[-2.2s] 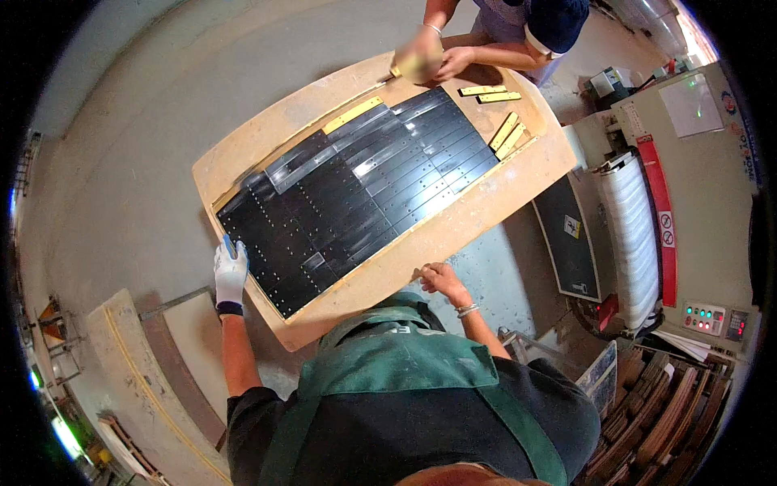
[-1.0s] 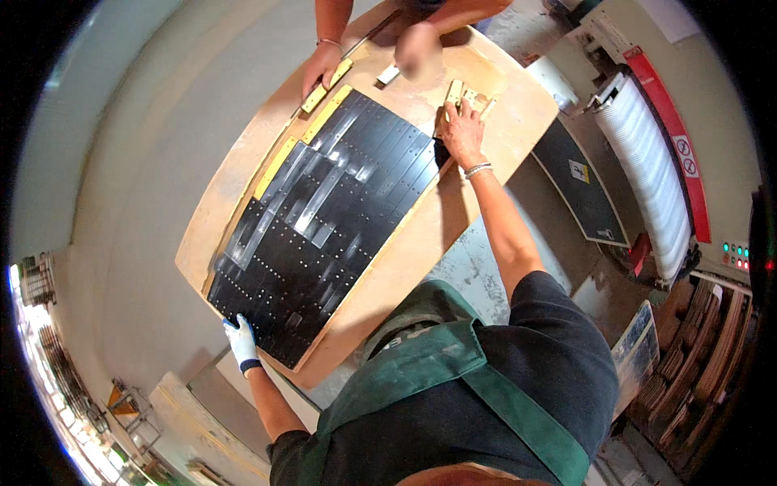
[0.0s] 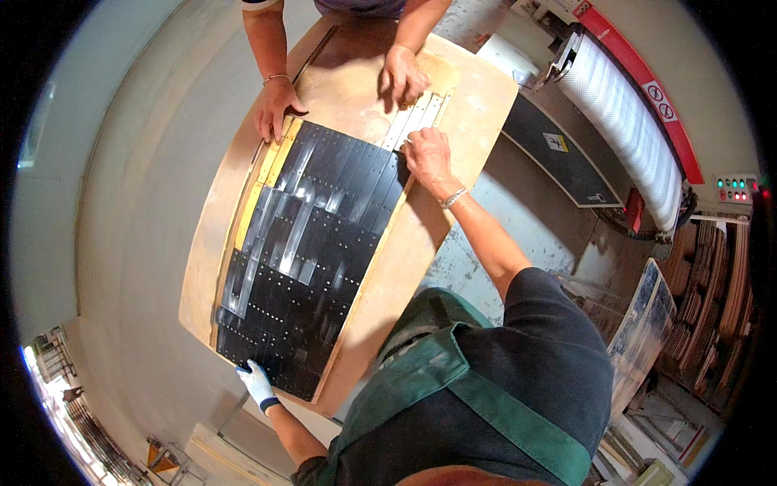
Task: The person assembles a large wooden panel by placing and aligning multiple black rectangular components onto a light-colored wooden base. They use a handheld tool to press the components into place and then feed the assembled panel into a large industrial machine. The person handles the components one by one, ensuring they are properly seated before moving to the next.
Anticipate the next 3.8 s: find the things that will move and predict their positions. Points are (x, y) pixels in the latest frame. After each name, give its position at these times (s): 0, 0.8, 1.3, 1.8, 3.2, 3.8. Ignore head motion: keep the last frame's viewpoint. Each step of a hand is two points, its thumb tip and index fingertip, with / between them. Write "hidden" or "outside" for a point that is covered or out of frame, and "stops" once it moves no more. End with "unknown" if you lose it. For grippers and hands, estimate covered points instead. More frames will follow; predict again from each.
wooden tray of black strips: (325, 219) (329, 225) (337, 221) (364, 226) (366, 245) (366, 245)
left hand: (249, 361)/(237, 369) (239, 364)/(240, 365) (236, 358)/(244, 364) (235, 352)/(236, 357) (226, 380)/(237, 369) (216, 384)/(226, 383)
right hand: (410, 144)/(414, 142) (449, 84)/(463, 89) (448, 89)/(464, 97) (482, 113)/(491, 119) (467, 136)/(450, 140) (472, 155)/(452, 155)

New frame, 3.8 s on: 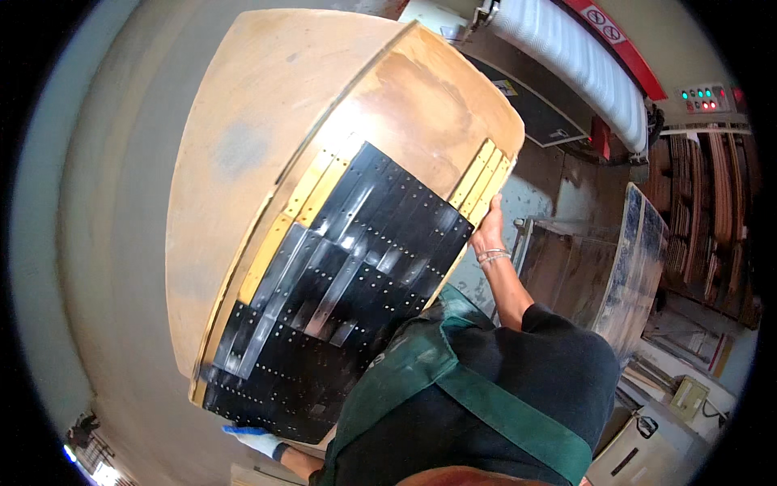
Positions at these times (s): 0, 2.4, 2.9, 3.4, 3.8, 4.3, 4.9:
wooden tray of black strips: (352, 249) (339, 324) (325, 345) (322, 343) (325, 334) (320, 334) (327, 309)
left hand: (225, 428)/(228, 419) (224, 408)/(232, 392) (235, 411)/(256, 399) (239, 402)/(259, 390) (239, 389)/(256, 382) (246, 386)/(264, 378) (253, 366)/(269, 356)
right hand: (500, 195)/(476, 186) (358, 389)/(333, 390) (358, 395)/(342, 387) (361, 392)/(345, 384) (360, 390)/(343, 384) (363, 383)/(347, 374) (367, 354)/(353, 346)

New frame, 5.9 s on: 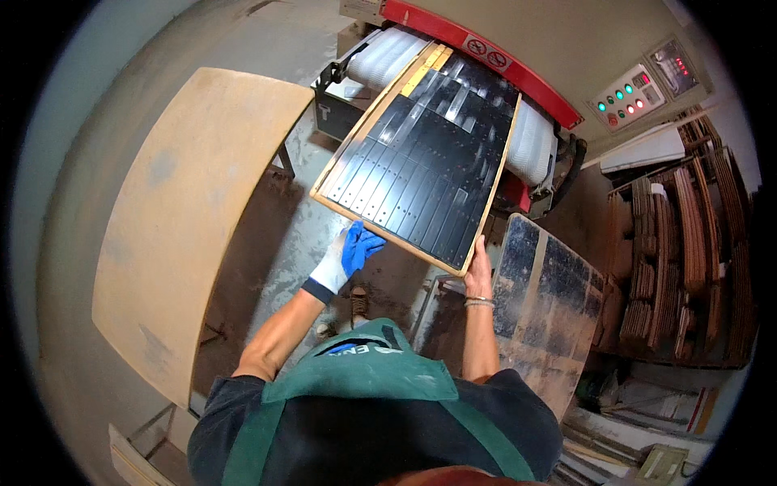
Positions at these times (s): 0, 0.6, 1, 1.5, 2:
left hand: (359, 222)/(370, 224) (345, 234)/(364, 234) (283, 313)/(300, 311) (266, 323)/(281, 323) (270, 345)/(283, 344)
right hand: (482, 237)/(464, 235) (481, 241)/(459, 234) (485, 235)/(464, 227) (485, 226)/(477, 218) (469, 305)/(477, 283)

